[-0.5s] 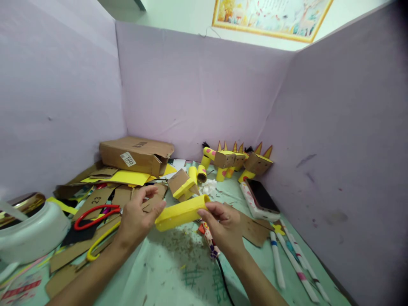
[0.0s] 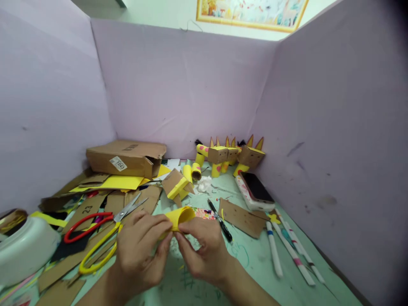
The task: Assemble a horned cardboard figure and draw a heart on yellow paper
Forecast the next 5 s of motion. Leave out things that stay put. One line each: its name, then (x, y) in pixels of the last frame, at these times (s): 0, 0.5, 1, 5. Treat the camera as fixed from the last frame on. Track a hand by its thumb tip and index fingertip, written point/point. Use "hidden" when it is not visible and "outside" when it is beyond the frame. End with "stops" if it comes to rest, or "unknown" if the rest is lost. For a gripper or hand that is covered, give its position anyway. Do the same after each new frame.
long yellow paper tube: (175, 220) (171, 226) (160, 221) (138, 195)
left hand: (166, 230)/(174, 227) (173, 234)/(179, 209) (160, 209)/(160, 194) (122, 193)/(123, 193)
right hand: (178, 236)/(173, 236) (174, 244)/(168, 239) (159, 266)/(167, 217) unknown

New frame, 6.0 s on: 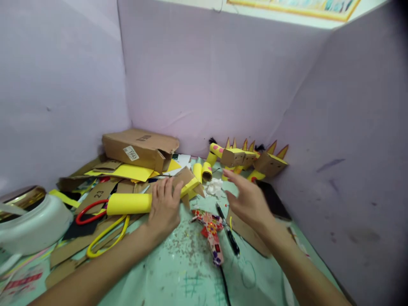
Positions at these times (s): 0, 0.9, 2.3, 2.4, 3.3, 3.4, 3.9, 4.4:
horned cardboard head: (187, 184) (203, 186) (194, 174) (194, 174) (206, 200) stops
patterned glue gun: (211, 229) (211, 229) (209, 225) (208, 223) (232, 188) (236, 191) stops
left hand: (176, 203)/(183, 184) (195, 175)/(196, 178) (183, 164)/(183, 166) (183, 164)/(183, 165) (200, 184)/(202, 185) (203, 188)/(206, 187) (199, 215)/(194, 185) (202, 216)/(197, 190)

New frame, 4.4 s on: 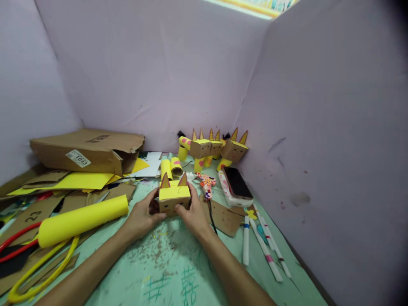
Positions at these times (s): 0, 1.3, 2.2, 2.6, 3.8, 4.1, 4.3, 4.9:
short plain yellow tube: (166, 168) (166, 168) (166, 168) (166, 168) (163, 161) (148, 162) (144, 196) (128, 203)
left hand: (167, 214)/(163, 188) (143, 202)/(150, 188) (151, 209)/(153, 192) (145, 187)/(143, 174) (161, 146)/(159, 146) (145, 147)/(135, 134) (140, 197)/(131, 172) (125, 203)/(114, 183)
right hand: (178, 206)/(185, 181) (197, 203)/(202, 180) (192, 204)/(196, 185) (193, 203)/(199, 186) (201, 197)/(207, 184) (200, 197)/(205, 184) (202, 195)/(209, 183) (196, 200)/(207, 177)

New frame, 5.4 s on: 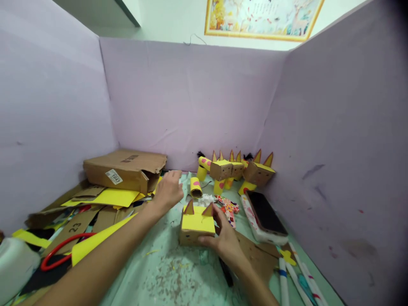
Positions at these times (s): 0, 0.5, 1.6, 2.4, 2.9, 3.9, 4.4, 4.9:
horned cardboard head: (197, 228) (203, 234) (220, 215) (190, 235) (175, 220) (162, 216) (175, 216) (182, 219)
yellow tube with pink heart: (196, 187) (196, 185) (186, 290) outside outside (214, 280) (203, 249) (205, 259)
left hand: (181, 183)/(182, 174) (200, 176)/(197, 175) (186, 244)/(184, 247) (190, 265)/(173, 210) (176, 241)/(169, 211) (169, 234)/(159, 209) (186, 240)/(176, 208) (197, 243)/(181, 216)
right hand: (198, 238)/(209, 204) (209, 251)/(212, 208) (230, 222)/(234, 205) (189, 254)/(209, 210) outside unknown

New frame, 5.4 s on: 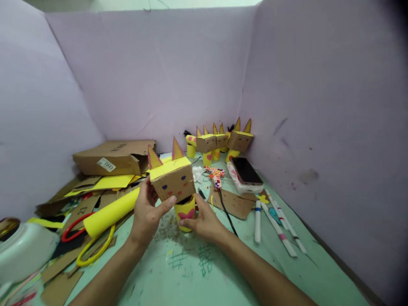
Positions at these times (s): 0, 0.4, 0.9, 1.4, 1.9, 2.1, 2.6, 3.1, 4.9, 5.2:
horned cardboard head: (172, 180) (179, 186) (183, 187) (181, 187) (182, 189) (180, 189) (181, 190) (184, 190) (157, 185) (161, 196)
yellow tube with pink heart: (186, 215) (183, 218) (182, 221) (180, 224) (178, 224) (178, 224) (177, 225) hidden (181, 215) (181, 214)
left hand: (175, 197)/(162, 176) (178, 203)/(167, 178) (180, 207)/(169, 175) (178, 207)/(166, 174) (178, 208)/(167, 176) (178, 208)/(167, 175) (175, 232)/(177, 193) unknown
right hand: (179, 222)/(181, 198) (178, 222)/(178, 203) (190, 225)/(184, 204) (179, 226)/(177, 206) (192, 216)/(192, 181) (186, 205)/(188, 167) (179, 205)/(178, 186) (182, 205)/(180, 183) (194, 211)/(193, 181) (185, 231)/(184, 193)

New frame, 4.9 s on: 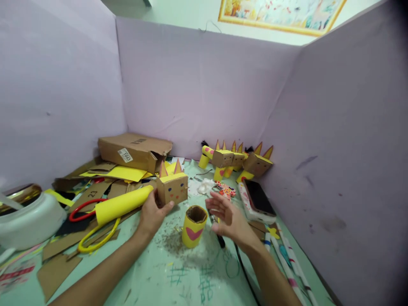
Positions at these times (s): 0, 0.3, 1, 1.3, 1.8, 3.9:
horned cardboard head: (172, 188) (174, 200) stops
yellow tube with pink heart: (194, 226) (194, 225) (202, 234) (206, 242) (205, 243) (215, 237)
red and yellow scissors: (97, 224) (97, 224) (97, 224) (97, 224) (97, 224) (166, 244)
left hand: (175, 200)/(167, 187) (171, 214)/(164, 190) (203, 245)/(207, 230) (197, 244)/(207, 245) (201, 245)/(208, 248) (146, 245)/(175, 225)
right hand: (210, 227)/(210, 194) (196, 245)/(198, 203) (189, 250)/(190, 218) (195, 248)/(190, 233) (194, 251)/(191, 229) (201, 240)/(198, 236)

